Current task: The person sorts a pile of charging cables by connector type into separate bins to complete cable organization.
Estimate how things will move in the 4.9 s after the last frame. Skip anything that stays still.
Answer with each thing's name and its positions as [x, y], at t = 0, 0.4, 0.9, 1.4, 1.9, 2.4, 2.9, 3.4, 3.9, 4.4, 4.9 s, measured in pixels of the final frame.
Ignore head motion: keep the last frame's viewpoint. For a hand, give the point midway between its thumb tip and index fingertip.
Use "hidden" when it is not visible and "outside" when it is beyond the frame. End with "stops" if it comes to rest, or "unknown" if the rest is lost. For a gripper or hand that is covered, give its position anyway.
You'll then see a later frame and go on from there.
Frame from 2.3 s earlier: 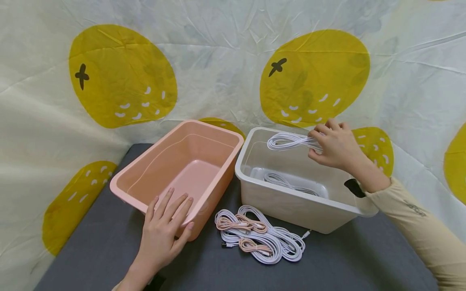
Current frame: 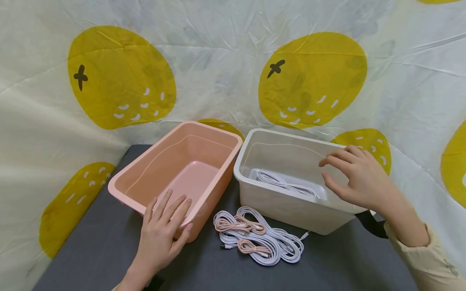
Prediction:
coiled white cable: [250, 238] [250, 238] [250, 238] [250, 238] [250, 238] [250, 238] [250, 238] [251, 238] [251, 236] [251, 230] [250, 226]
small pink cable bundle: [230, 226] [230, 226] [230, 226] [230, 226] [230, 226] [230, 226] [230, 226] [230, 226] [230, 226] [231, 219] [228, 206]
small pink cable bundle: [251, 226] [251, 226] [251, 226] [251, 226] [251, 226] [251, 226] [251, 226] [251, 226] [251, 226] [252, 220] [244, 218]
small pink cable bundle: [253, 249] [253, 249] [253, 249] [253, 249] [253, 249] [253, 249] [253, 249] [253, 249] [249, 243] [256, 232] hidden
right hand: [329, 172] [321, 184] [296, 201] [280, 218] [269, 240] [264, 248] [261, 253] [260, 251] [260, 249] [265, 239] [257, 234]

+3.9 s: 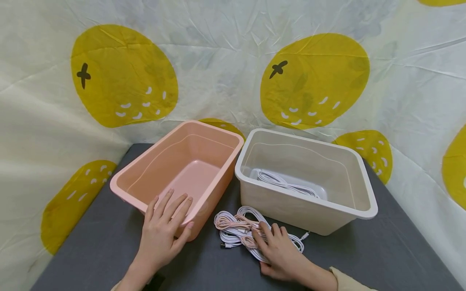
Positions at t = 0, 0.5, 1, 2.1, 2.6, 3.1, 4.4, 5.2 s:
coiled white cable: [251, 235] [252, 229] [251, 226] [253, 223] [255, 221] [261, 216] [296, 189] [313, 150]
small pink cable bundle: [231, 224] [232, 218] [230, 205] stops
small pink cable bundle: [250, 224] [253, 220] [243, 217] stops
small pink cable bundle: [250, 242] [256, 232] hidden [254, 250] stops
right hand: [260, 249] [265, 239] [257, 234] [257, 226] [266, 228] [271, 221] [316, 195] [332, 151]

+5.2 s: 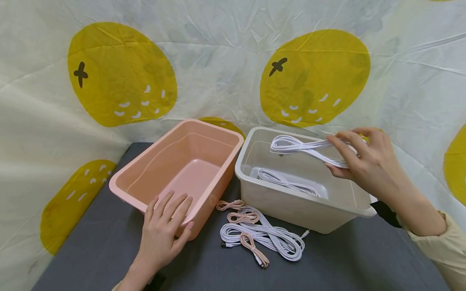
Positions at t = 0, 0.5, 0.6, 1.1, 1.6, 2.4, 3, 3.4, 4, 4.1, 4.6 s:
coiled white cable: [315, 150] [309, 141] [308, 141] [292, 162] [290, 173] stops
right hand: [333, 150] [323, 140] [321, 139] [314, 137] [319, 141] [332, 148] [315, 183] [293, 207] [274, 229] [273, 231] [270, 235]

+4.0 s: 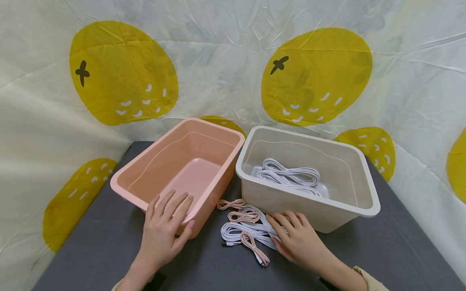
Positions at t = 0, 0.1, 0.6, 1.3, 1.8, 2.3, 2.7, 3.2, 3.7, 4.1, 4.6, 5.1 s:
coiled white cable: [268, 228] [268, 228] [268, 228] [267, 222] [269, 223] [278, 227] [284, 227] [293, 228] [296, 230] [294, 231] [293, 223] [308, 197]
small pink cable bundle: [244, 217] [244, 217] [244, 217] [244, 217] [244, 217] [246, 218] [250, 220] [257, 223] [255, 228] [237, 254] stops
right hand: [274, 229] [273, 230] [270, 234] [269, 233] [272, 232] [280, 230] [285, 229] [295, 228] [296, 233] [297, 235] [294, 230] [315, 202]

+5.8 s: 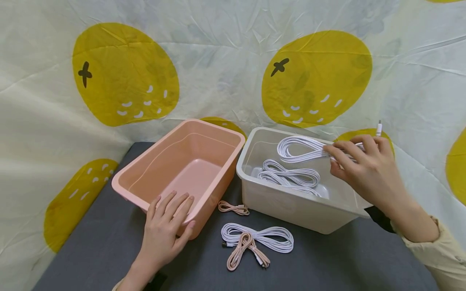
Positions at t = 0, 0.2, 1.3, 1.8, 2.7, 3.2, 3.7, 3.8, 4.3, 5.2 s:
coiled white cable: [327, 151] [326, 144] [304, 138] [303, 140] [292, 181] stops
right hand: [337, 151] [334, 144] [308, 138] [306, 143] [313, 147] [314, 160] [305, 188] [301, 195] [282, 218] [270, 239]

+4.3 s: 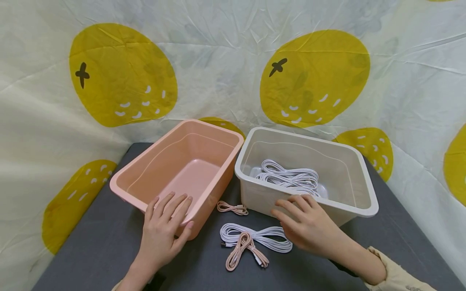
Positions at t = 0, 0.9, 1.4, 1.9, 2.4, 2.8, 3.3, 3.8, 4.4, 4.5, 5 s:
coiled white cable: [256, 236] [256, 236] [256, 236] [256, 237] [257, 236] [259, 233] [263, 231] [268, 225] [273, 216] [273, 216] [280, 205]
small pink cable bundle: [236, 255] [236, 255] [236, 255] [236, 255] [236, 255] [236, 255] [233, 264] [228, 272] stops
right hand: [280, 219] [269, 239] [268, 243] [265, 241] [266, 240] [269, 237] [272, 239] [274, 229] [282, 222] [283, 221] [292, 210]

